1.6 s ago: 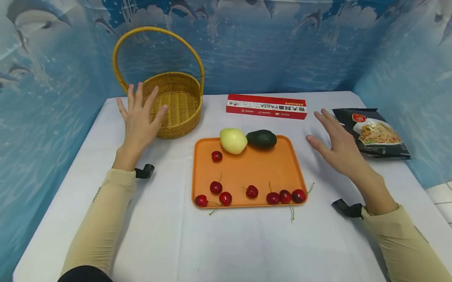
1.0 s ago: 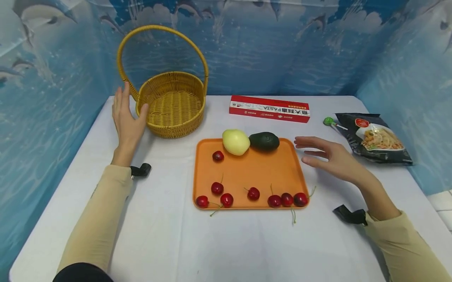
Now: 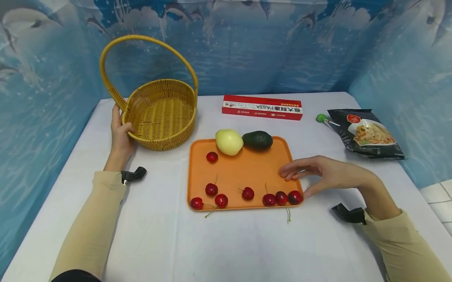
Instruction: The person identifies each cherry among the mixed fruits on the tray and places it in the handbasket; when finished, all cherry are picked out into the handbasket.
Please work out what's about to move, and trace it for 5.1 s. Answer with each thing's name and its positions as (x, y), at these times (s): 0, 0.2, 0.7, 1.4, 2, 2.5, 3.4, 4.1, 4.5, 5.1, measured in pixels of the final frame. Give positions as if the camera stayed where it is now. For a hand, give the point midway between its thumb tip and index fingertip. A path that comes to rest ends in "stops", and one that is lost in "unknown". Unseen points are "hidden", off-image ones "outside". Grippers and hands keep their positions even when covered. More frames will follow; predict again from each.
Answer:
dark red cherry: (295, 197) (295, 197) (295, 197) (291, 194) (289, 189) (279, 161) (194, 126) (176, 133) (151, 124) (151, 124)
right hand: (299, 182) (299, 183) (297, 186) (293, 195) (294, 192) (284, 162) (197, 130) (182, 131) (198, 141) (203, 175)

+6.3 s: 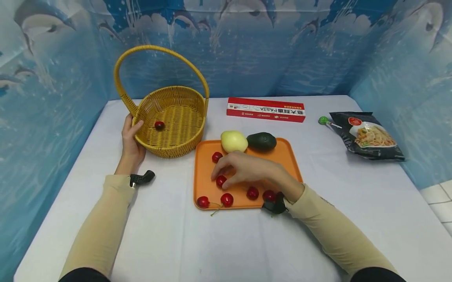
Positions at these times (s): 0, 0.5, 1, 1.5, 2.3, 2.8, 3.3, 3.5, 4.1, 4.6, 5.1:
red cherry: (221, 182) (220, 175) (218, 162) (218, 143) (178, 126) (137, 125) stops
red cherry: (203, 202) (203, 202) (203, 202) (203, 202) (203, 202) (203, 202) (203, 202) (203, 202) (204, 201) (205, 201) (203, 193)
right hand: (225, 185) (223, 180) (221, 170) (220, 156) (183, 137) (184, 144) (202, 185) (202, 195) (207, 203) (208, 203) (207, 195)

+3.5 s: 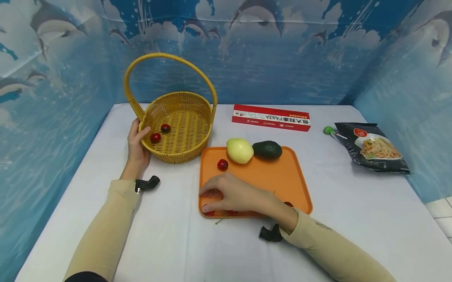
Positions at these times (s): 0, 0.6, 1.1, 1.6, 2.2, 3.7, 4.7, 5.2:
red cherry: (209, 211) (209, 209) (209, 208) (208, 200) (202, 142) (172, 147) stops
right hand: (208, 203) (213, 212) (213, 212) (213, 203) (206, 144) (246, 178) (286, 199) (288, 196)

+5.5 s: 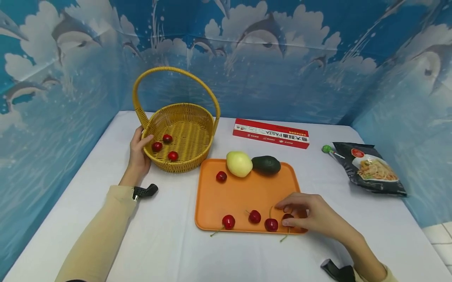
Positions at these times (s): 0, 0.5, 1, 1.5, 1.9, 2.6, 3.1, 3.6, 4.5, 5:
red cherry: (288, 220) (292, 215) (292, 204) (291, 195) (262, 175) (207, 152) (190, 157) stops
red cherry: (221, 177) (221, 177) (221, 177) (221, 177) (221, 177) (221, 177) (221, 177) (221, 177) (220, 189) (218, 192)
right hand: (285, 214) (290, 214) (294, 204) (292, 196) (265, 178) (209, 155) (202, 149) (223, 158) (222, 192) (221, 196)

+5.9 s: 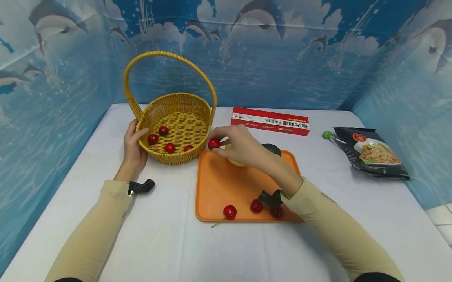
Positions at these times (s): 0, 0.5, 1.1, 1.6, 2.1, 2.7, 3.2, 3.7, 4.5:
red cherry: (214, 144) (199, 133) (159, 144) stops
dark red cherry: (276, 211) (276, 211) (276, 211) (276, 211) (276, 211) (276, 211) (276, 211) (271, 200) (274, 191)
right hand: (217, 147) (201, 134) (212, 132) (230, 152) (254, 166) (273, 183) (277, 198) (276, 202) (279, 193)

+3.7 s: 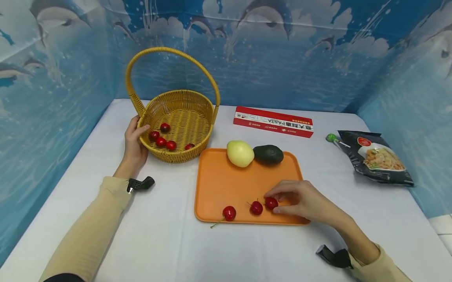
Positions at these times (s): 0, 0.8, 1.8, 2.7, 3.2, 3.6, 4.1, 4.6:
dark red cherry: (271, 203) (274, 193) (228, 143) (202, 133) stops
right hand: (276, 204) (280, 195) (233, 147) (217, 136) (237, 155) (252, 174) (261, 187) (263, 204)

